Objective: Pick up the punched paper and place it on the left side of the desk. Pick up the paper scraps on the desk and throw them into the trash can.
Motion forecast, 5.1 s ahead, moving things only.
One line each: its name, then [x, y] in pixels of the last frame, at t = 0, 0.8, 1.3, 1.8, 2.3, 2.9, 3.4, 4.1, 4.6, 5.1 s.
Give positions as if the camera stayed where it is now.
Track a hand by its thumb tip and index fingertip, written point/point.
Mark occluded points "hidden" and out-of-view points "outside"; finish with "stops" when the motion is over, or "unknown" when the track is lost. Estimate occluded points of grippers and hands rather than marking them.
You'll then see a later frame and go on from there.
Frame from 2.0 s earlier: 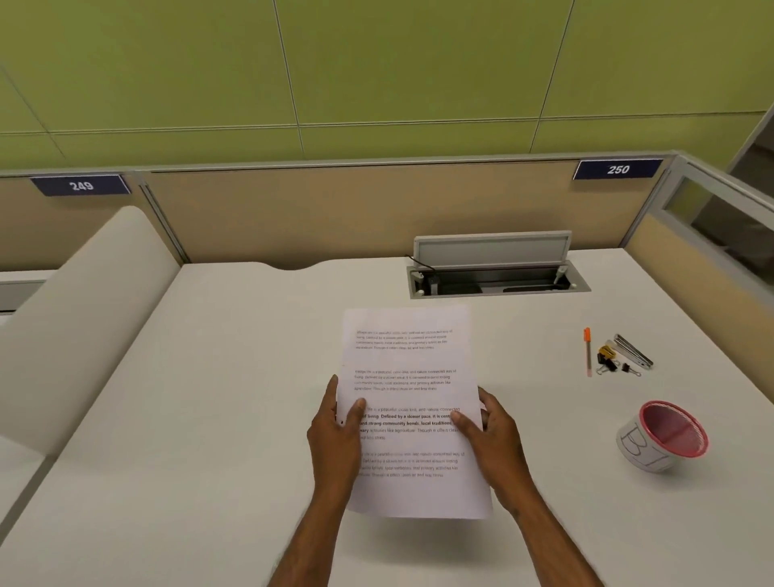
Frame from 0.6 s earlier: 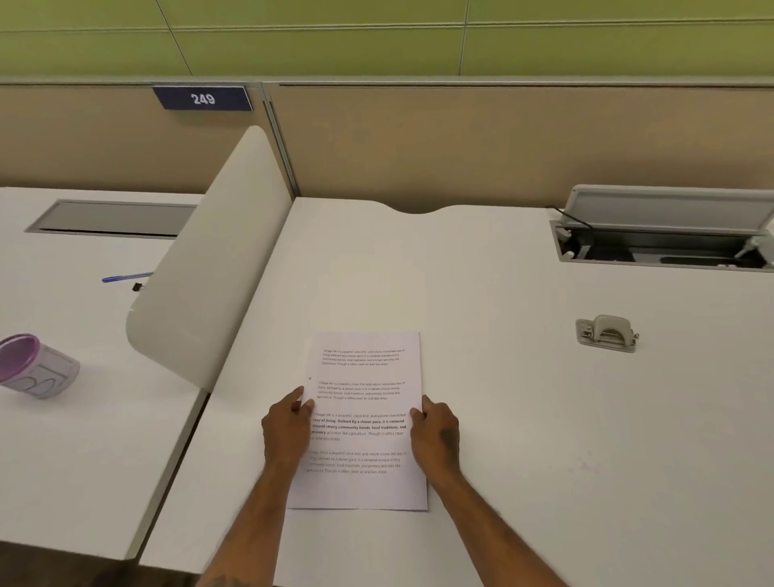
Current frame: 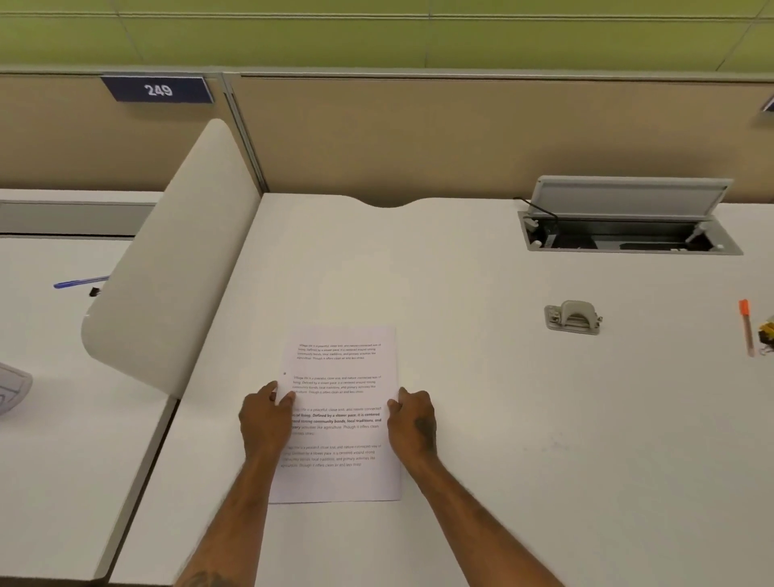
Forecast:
left hand: [289, 395]/[273, 385] [504, 475]/[475, 434] [501, 470]/[476, 431] [499, 468]/[475, 430] [493, 468]/[473, 432] [491, 467]/[471, 432] [492, 467]/[472, 432] [492, 468]/[471, 432] [483, 465]/[468, 431] [483, 469]/[468, 435]
right hand: [399, 401]/[400, 408] outside/[552, 575] outside/[590, 553] [529, 502]/[532, 441] [561, 478]/[573, 428] [528, 475]/[541, 421] [587, 474]/[597, 451] [576, 444]/[575, 441] [593, 445]/[579, 440] outside

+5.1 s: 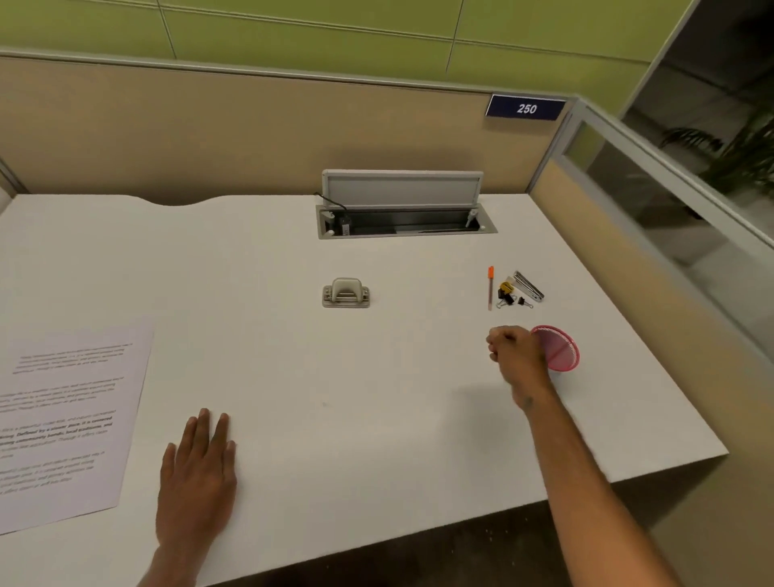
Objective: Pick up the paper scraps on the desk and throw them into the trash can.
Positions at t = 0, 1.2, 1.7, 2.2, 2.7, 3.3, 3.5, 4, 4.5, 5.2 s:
right hand: [494, 338]/[486, 338] [574, 334]/[563, 332] [565, 338]/[562, 335] [414, 374]/[409, 368] [324, 406]/[326, 408] [350, 395]/[342, 403] [398, 370]/[393, 369] [578, 343]/[571, 338] [561, 333]/[558, 330] [327, 407]/[337, 406]

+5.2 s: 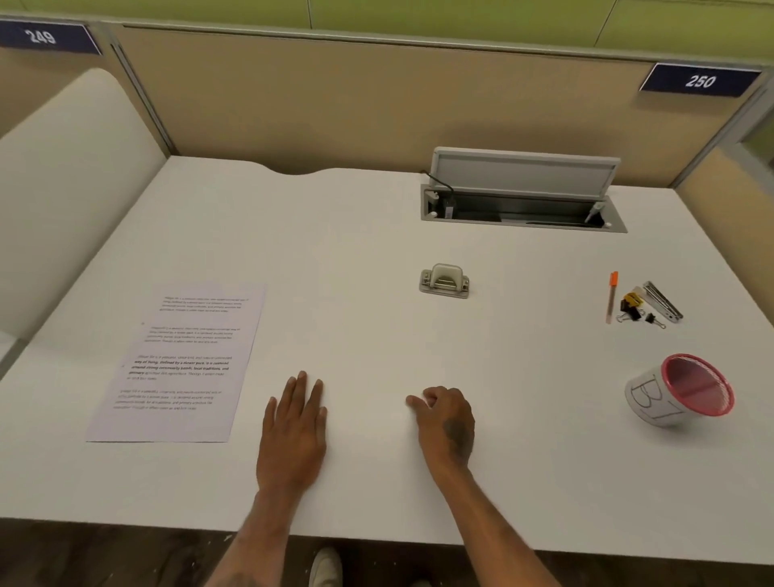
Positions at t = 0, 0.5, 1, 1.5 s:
right hand: [415, 395]/[425, 396] [423, 393]/[415, 404] [510, 383]/[513, 383] [733, 369]/[720, 363]

